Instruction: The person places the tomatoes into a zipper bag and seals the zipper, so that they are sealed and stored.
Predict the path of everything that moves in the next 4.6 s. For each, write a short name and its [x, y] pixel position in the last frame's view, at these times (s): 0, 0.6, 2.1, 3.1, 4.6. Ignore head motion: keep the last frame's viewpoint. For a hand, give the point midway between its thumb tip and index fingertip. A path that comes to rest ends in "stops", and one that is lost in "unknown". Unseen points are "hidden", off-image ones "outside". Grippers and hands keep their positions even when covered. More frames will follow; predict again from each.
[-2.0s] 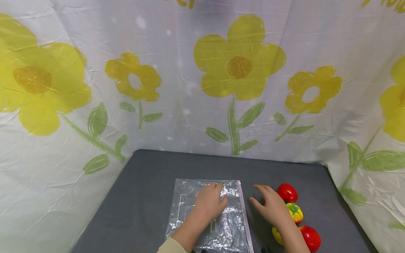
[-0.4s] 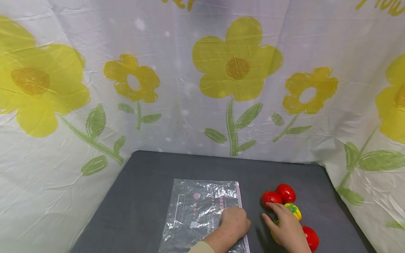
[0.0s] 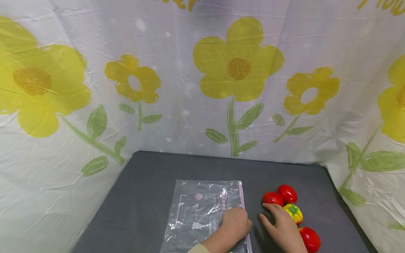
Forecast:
left hand: [241, 221] [240, 219] [224, 212] stops
right hand: [257, 209] [249, 208] [243, 219] [275, 220] [277, 229]

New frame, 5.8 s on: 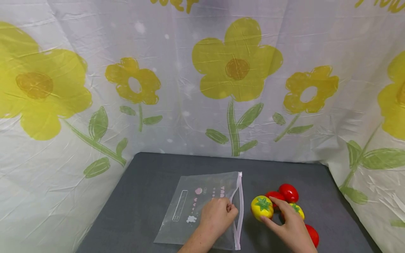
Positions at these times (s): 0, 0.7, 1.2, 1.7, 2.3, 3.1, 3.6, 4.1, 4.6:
red and yellow tomato: [262, 208] [245, 203] [239, 204] [237, 205] [233, 205] stops
right hand: [259, 206] [243, 201] [236, 203] [234, 204] [246, 205] [272, 211] [290, 218] [298, 227] [301, 229]

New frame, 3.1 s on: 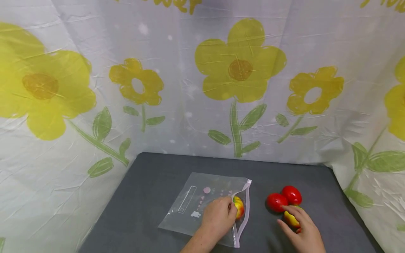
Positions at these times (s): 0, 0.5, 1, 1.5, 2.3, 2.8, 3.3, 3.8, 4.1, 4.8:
red and yellow tomato: [310, 239] [310, 239] [310, 239] [309, 239] [311, 240] [312, 232] [306, 226] [288, 218] [275, 218] [252, 214]
right hand: [274, 213] [293, 220] [301, 229] [305, 232] [307, 234] [310, 226] [305, 221] [284, 217] [273, 217] [250, 214]

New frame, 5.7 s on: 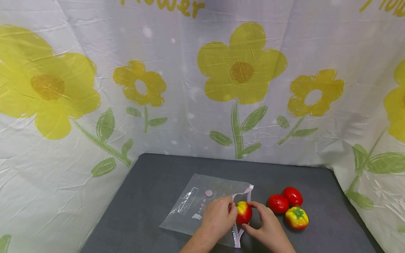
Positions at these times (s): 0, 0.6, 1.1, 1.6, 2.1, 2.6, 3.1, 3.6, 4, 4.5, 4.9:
red and yellow tomato: [296, 218] [296, 218] [296, 218] [296, 218] [296, 218] [298, 218] [298, 220] [295, 216] [285, 215] [266, 217] [256, 218]
right hand: [240, 214] [236, 215] [241, 215] [261, 211] [285, 212] [294, 217] [295, 218] [291, 215] [283, 216] [262, 218] [252, 219]

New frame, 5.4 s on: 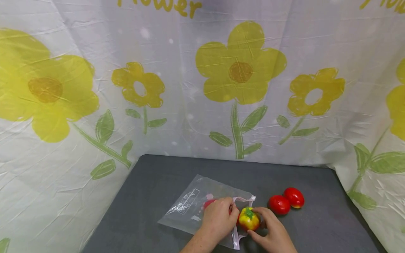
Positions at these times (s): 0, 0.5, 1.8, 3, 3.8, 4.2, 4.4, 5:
red and yellow tomato: [249, 219] [242, 219] [237, 221] stops
right hand: [245, 221] [237, 221] [234, 223] [259, 214] [289, 200] [291, 196] stops

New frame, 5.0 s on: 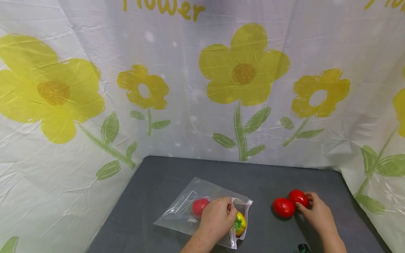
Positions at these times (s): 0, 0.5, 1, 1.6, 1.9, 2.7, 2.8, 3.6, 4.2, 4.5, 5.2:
red and yellow tomato: [299, 200] [301, 197] [292, 199] [280, 209] [270, 214] [256, 226] [253, 226] [242, 217] [238, 212] [237, 212] [236, 217]
right hand: [296, 198] [299, 194] [292, 197] [279, 207] [271, 212] [256, 222] [254, 221] [242, 216] [238, 214] [237, 216] [243, 217]

